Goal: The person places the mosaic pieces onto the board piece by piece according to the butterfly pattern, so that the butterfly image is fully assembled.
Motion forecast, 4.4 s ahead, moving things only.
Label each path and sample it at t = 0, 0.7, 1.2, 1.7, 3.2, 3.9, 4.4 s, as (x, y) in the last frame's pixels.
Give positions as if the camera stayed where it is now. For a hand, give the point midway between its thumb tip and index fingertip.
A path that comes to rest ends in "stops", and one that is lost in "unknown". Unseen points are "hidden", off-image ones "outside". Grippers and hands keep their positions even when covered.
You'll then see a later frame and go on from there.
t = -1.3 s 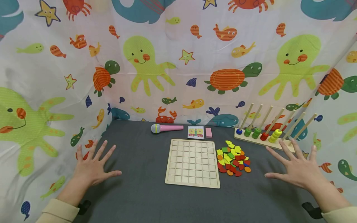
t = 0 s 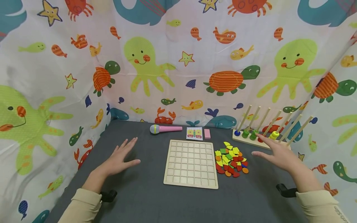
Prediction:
yellow mosaic piece: (227, 144) (227, 144) (227, 144) (225, 143) (195, 134) (179, 144) (174, 147)
right hand: (255, 143) (236, 136) (228, 139) (226, 141) (197, 133) (181, 140) (176, 144)

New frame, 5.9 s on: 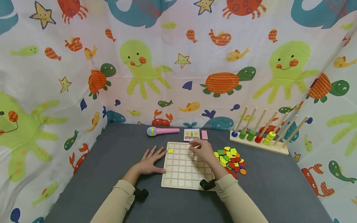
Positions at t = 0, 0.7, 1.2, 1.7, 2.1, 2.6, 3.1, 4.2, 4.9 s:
yellow square mosaic piece: (216, 155) (216, 155) (216, 155) (216, 154) (215, 148) (205, 145) (192, 145) (175, 150) (176, 150)
right hand: (190, 145) (209, 147) (216, 150) (217, 152) (217, 148) (206, 144) (194, 144) (177, 147) (178, 147)

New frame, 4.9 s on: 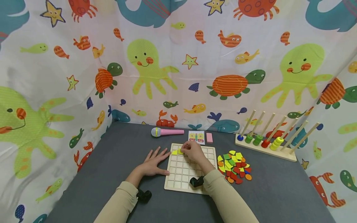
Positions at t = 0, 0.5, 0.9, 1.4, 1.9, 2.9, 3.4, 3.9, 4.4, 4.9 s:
yellow mosaic piece: (221, 164) (221, 164) (221, 164) hidden hidden (221, 161) (217, 150) (202, 145) (190, 150) (186, 153)
right hand: (183, 149) (182, 151) (185, 149) (201, 149) (216, 154) (221, 158) (217, 148) (203, 145) (191, 150) (188, 151)

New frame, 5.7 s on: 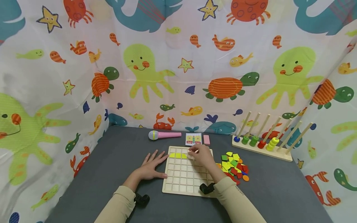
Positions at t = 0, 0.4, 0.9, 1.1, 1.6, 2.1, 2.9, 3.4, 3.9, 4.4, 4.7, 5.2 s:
orange round mosaic piece: (219, 166) (219, 166) (219, 166) (219, 166) (218, 166) (216, 160) (196, 154) (191, 156) stops
right hand: (190, 151) (200, 151) (215, 153) (217, 157) (218, 164) (216, 158) (196, 151) (192, 153) (191, 154) (196, 153) (203, 155) (217, 164)

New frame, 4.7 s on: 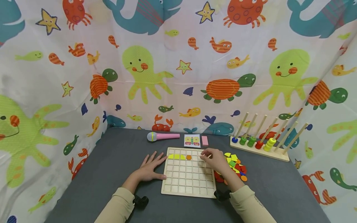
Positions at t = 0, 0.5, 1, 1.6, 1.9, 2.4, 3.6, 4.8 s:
yellow mosaic piece: (218, 171) (218, 171) (218, 171) (219, 169) (217, 162) (207, 154) (195, 158) (195, 158)
right hand: (202, 156) (215, 165) (220, 171) (220, 169) (217, 162) (207, 154) (195, 155) (217, 161)

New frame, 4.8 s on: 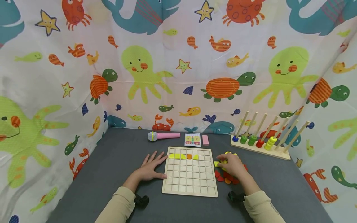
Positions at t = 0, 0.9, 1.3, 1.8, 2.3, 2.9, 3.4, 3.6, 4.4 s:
yellow square mosaic piece: (217, 164) (215, 157) (205, 154) (201, 157) stops
right hand: (217, 160) (215, 156) (206, 151) (202, 155) (204, 154) (218, 149) (228, 150) (228, 151) (226, 148)

